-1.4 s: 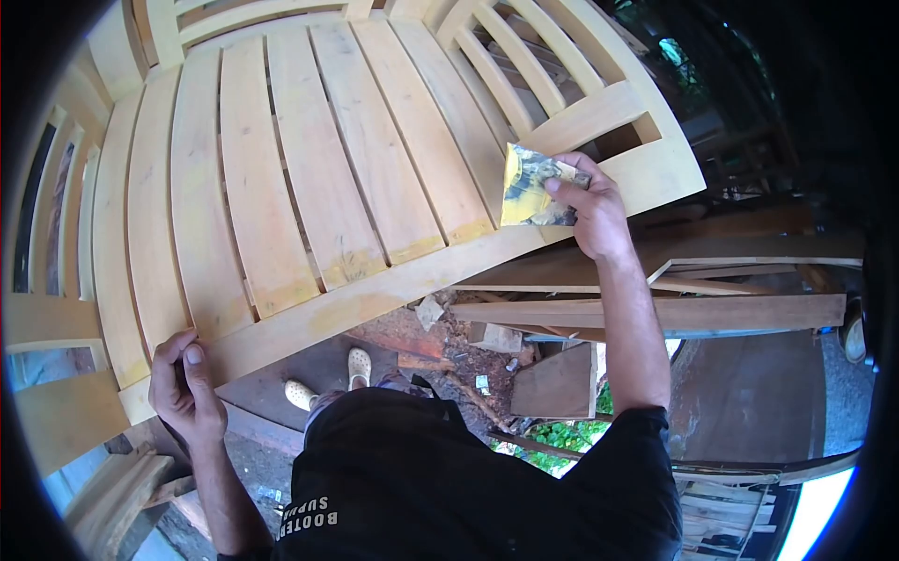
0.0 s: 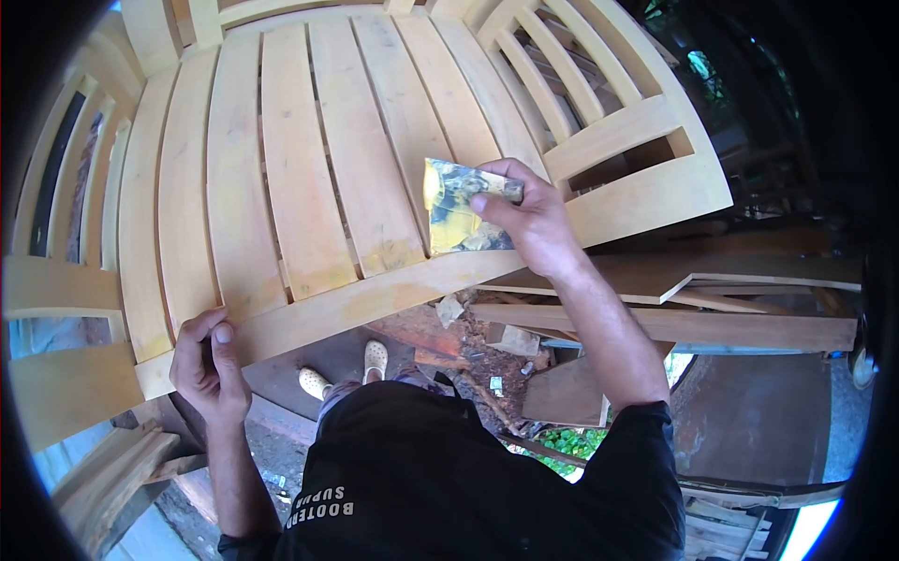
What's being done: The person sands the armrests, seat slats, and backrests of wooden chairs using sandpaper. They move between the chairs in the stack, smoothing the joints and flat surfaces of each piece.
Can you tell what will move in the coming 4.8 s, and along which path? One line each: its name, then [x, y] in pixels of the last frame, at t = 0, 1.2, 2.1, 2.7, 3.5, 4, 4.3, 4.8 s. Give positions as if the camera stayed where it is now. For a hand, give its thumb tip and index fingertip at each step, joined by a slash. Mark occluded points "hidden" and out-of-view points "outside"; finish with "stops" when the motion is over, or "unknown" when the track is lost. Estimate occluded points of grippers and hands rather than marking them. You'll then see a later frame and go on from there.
flat scraper smeared with yellow putty: [465, 206] [570, 195] [551, 226] [567, 195] [512, 104] [243, 31] [215, 0] [246, 103]
left hand: [219, 328]/[220, 313] [217, 329]/[219, 313] [218, 328]/[220, 315] [219, 328]/[220, 312] [213, 341]/[214, 329] [215, 425]/[218, 421] [239, 432]/[240, 432] [242, 457]/[246, 457]
right hand: [473, 200]/[472, 180] [582, 200]/[578, 177] [552, 247]/[551, 229] [584, 206]/[581, 190] [531, 95]/[521, 81] [263, 9]/outside outside [268, 99]/[258, 86]

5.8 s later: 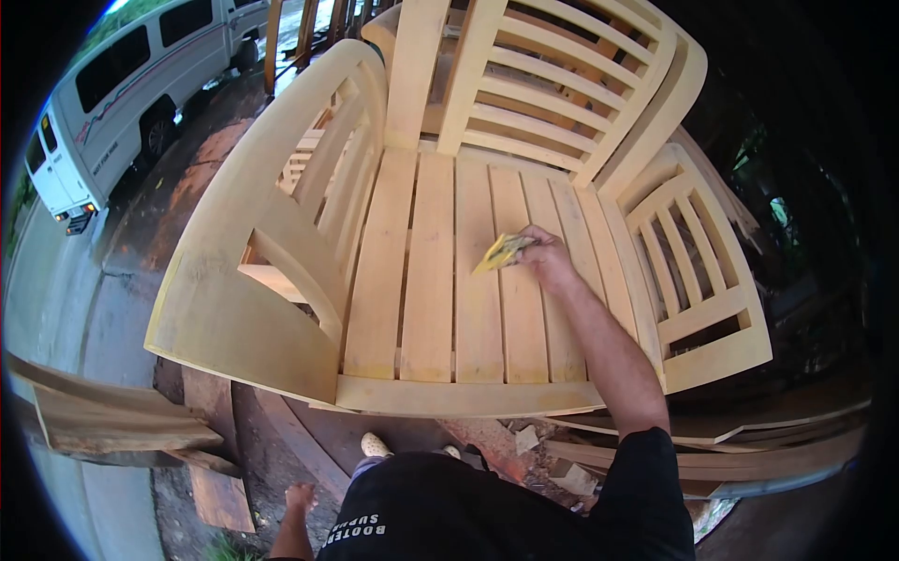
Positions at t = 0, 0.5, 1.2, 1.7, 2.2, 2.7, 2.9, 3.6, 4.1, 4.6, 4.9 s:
flat scraper smeared with yellow putty: [503, 251] [507, 243] [389, 216] [397, 230] [436, 212] [446, 227] [457, 212] [487, 235] [521, 230] [533, 245] [535, 225]
left hand: [312, 484]/[314, 486] [310, 480]/[313, 483] [313, 493]/[314, 495] [356, 516]/[357, 519] [352, 511]/[353, 513] [346, 500]/[347, 503] [342, 494]/[343, 496] [344, 487]/[345, 489] [347, 490]/[348, 494] [343, 476]/[343, 479] [345, 480]/[345, 483]
right hand: [520, 254]/[515, 241] [522, 248]/[519, 230] [403, 201]/[386, 207] [420, 218]/[398, 228] [453, 200]/[434, 208] [471, 228]/[453, 234] [481, 207]/[461, 213] [518, 240]/[497, 243] [548, 229]/[529, 230] [560, 252]/[538, 252] [562, 227]/[540, 223]

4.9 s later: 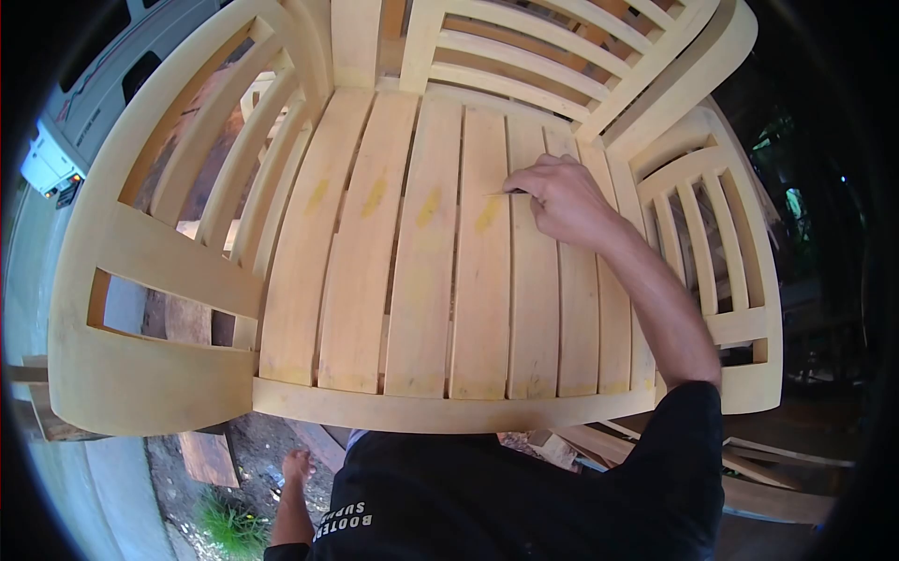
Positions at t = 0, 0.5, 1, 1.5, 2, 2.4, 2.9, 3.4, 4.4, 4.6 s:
flat scraper smeared with yellow putty: [508, 191] [456, 200] [457, 191] [455, 211] [550, 224] [557, 233] [549, 222] [589, 236] [609, 204] [603, 210]
left hand: [307, 450]/[308, 452] [307, 449]/[307, 449] [306, 454]/[308, 457] [307, 447]/[309, 449] [305, 433]/[305, 434] [306, 433]/[306, 435] [309, 440]/[310, 443] [310, 432]/[311, 434] stops
right hand: [547, 197]/[516, 188] [488, 200]/[456, 199] [487, 190]/[457, 190] [497, 209]/[460, 210] [582, 231]/[554, 222] [578, 251]/[553, 244] [573, 234]/[548, 219] [613, 247]/[592, 233] [623, 205]/[621, 190] [619, 219]/[616, 201]

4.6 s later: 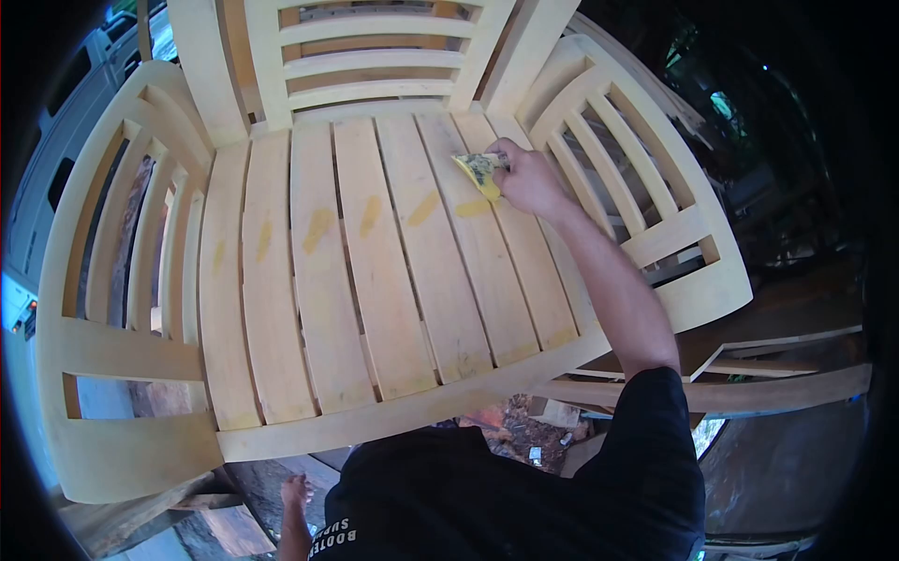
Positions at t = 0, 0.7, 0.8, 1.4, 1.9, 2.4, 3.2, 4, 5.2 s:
flat scraper smeared with yellow putty: [482, 171] [519, 189] [523, 194] [554, 190] [554, 206] [554, 208] [566, 198] [570, 205] [531, 128]
right hand: [500, 173]/[492, 158] [541, 188]/[518, 180] [545, 195]/[521, 185] [570, 192]/[551, 176] [560, 193]/[557, 188] [560, 194]/[556, 190] [570, 180]/[572, 170] [573, 186]/[580, 182] [525, 107]/[530, 102]

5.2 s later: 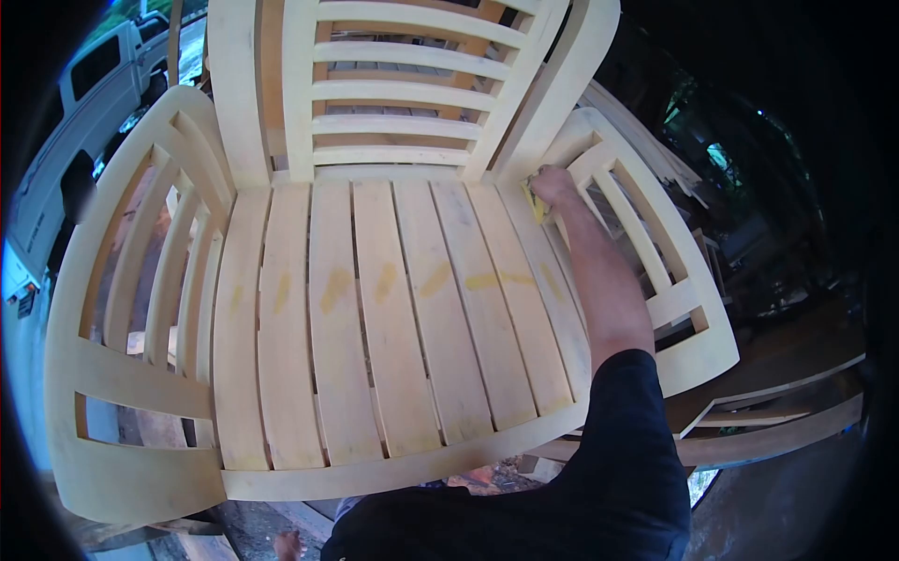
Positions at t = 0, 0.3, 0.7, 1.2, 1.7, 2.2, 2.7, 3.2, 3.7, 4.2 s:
flat scraper smeared with yellow putty: [538, 201] [532, 202] [532, 201] [531, 199] [527, 197] [524, 203] [527, 194] [513, 190] [506, 195] [504, 191]
right hand: [534, 181]/[539, 175] [523, 175]/[528, 175] [502, 180]/[507, 179] [528, 173]/[533, 178] [516, 174]/[519, 176] [509, 179]/[510, 176] [527, 180]/[526, 173] [510, 174]/[513, 171] [496, 175]/[500, 174] [492, 170]/[496, 169]

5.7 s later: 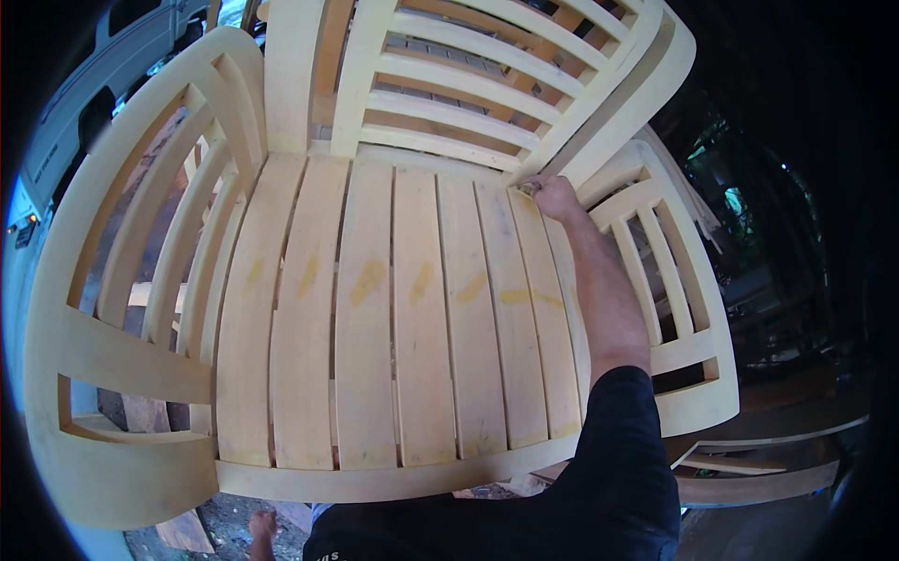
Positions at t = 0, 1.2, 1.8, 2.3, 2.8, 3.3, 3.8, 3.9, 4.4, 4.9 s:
flat scraper smeared with yellow putty: [528, 188] [540, 206] [537, 201] [546, 214] [530, 203] [497, 182] [521, 184] [517, 185] [509, 193] [490, 179]
right hand: [538, 193]/[523, 183] [536, 188]/[534, 184] [545, 207]/[529, 196] [535, 190]/[538, 190] [522, 188]/[519, 184] [511, 190]/[492, 180] [532, 192]/[515, 178] [529, 192]/[512, 178] [520, 196]/[502, 185] [498, 184]/[488, 177]

